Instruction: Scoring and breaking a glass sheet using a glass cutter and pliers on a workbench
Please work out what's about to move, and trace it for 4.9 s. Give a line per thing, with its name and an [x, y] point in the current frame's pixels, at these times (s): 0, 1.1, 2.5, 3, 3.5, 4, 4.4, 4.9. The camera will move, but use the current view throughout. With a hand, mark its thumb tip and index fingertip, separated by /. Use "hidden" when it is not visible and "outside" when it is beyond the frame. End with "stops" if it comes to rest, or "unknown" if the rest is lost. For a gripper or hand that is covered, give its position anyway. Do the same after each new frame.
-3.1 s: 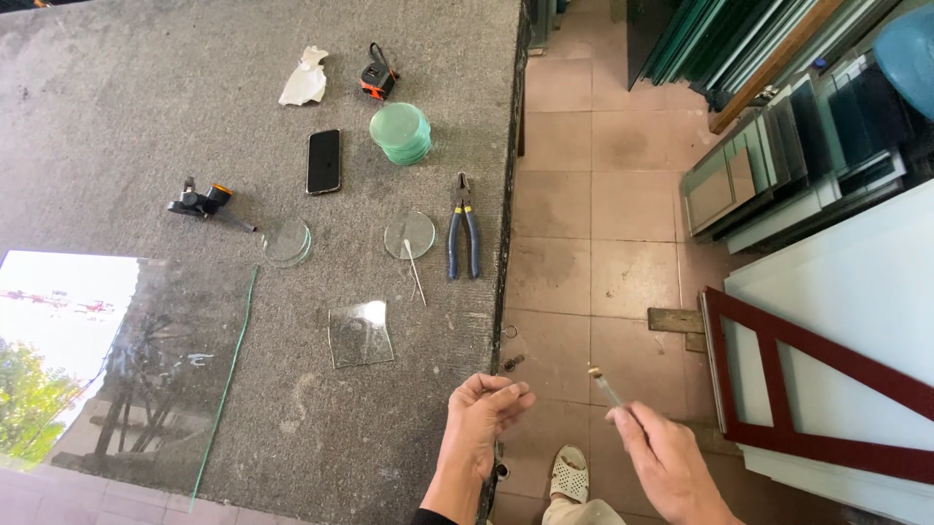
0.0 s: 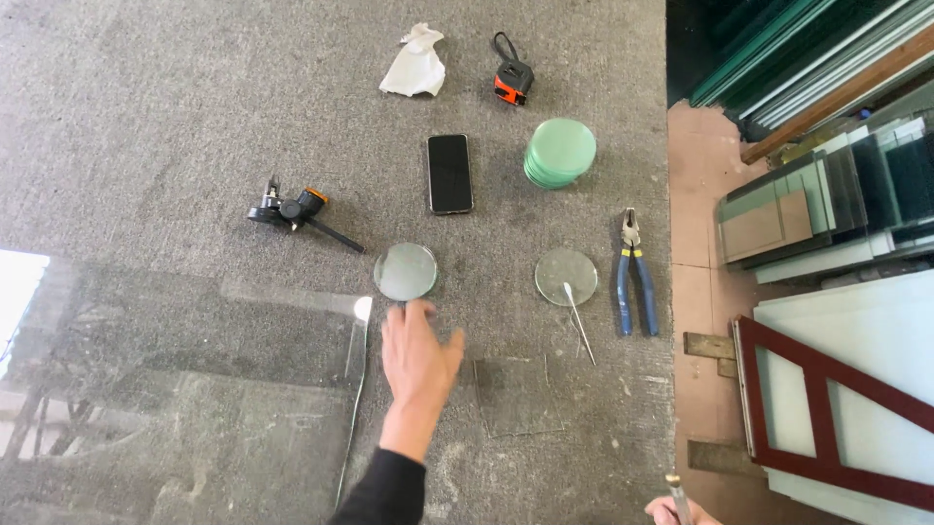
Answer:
pen-style glass cutter: [680, 503] [704, 476] outside outside outside outside outside outside
small square glass piece: [514, 394] [539, 506] [531, 493] [531, 493] [531, 493] [531, 493] [531, 493] [542, 465]
left hand: [461, 331]/[433, 311] outside outside outside outside outside outside [543, 502]/[524, 516]
right hand: [659, 516]/[647, 513] [679, 492]/[678, 511] outside outside outside outside outside outside

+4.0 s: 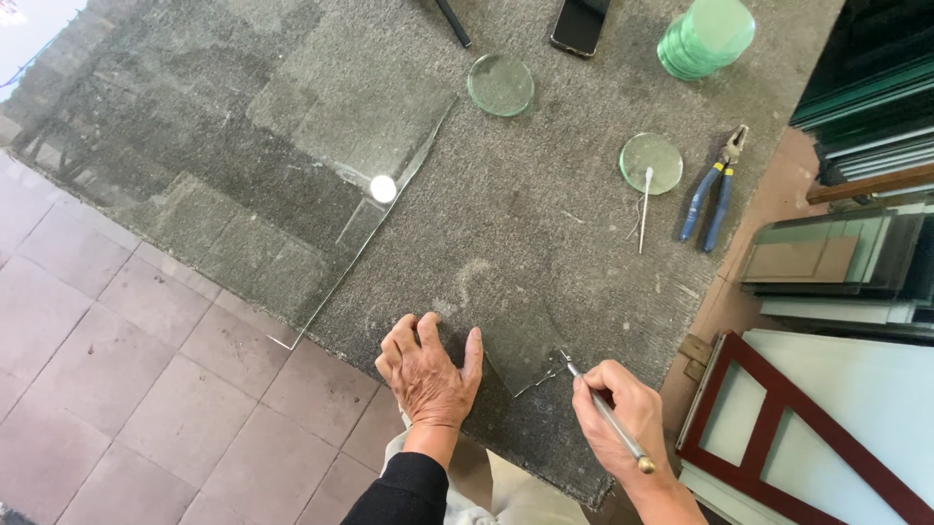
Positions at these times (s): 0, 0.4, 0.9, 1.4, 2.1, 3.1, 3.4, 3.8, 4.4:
pen-style glass cutter: [606, 411] [624, 433] [662, 425] [696, 429] [719, 447] [573, 272] stops
small square glass piece: [518, 344] [518, 344] [540, 326] [610, 350] [626, 350] [562, 389] [584, 405] [574, 395] [581, 392]
blue-handled pliers: [717, 188] [717, 188] [717, 188] [717, 188] [717, 188] [717, 188] [762, 213] [703, 497] [664, 494]
left hand: [475, 334]/[435, 321] [474, 343]/[448, 335] [541, 340]/[515, 348] [632, 375]/[633, 382] [659, 378]/[660, 380] [579, 410]/[579, 423] [597, 417]/[600, 418] [602, 398]/[574, 382] [610, 406]/[575, 382]
right hand: [579, 383]/[591, 407] [597, 410]/[600, 424] [664, 440]/[660, 434] [706, 436]/[700, 442] [725, 442]/[719, 447] [684, 208]/[743, 209] [762, 234]/[763, 224] outside outside

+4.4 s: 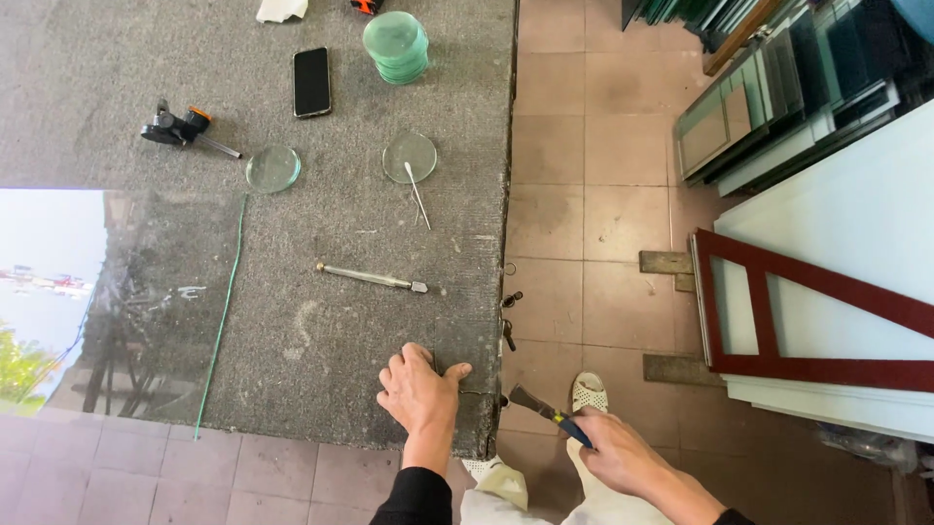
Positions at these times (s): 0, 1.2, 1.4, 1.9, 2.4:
blue-handled pliers: [559, 419] [577, 391] [567, 364] [559, 340] [558, 343]
right hand: [596, 449]/[578, 448] [624, 405]/[609, 414] [605, 377]/[583, 384] [594, 342]/[590, 351] [604, 342]/[592, 351]

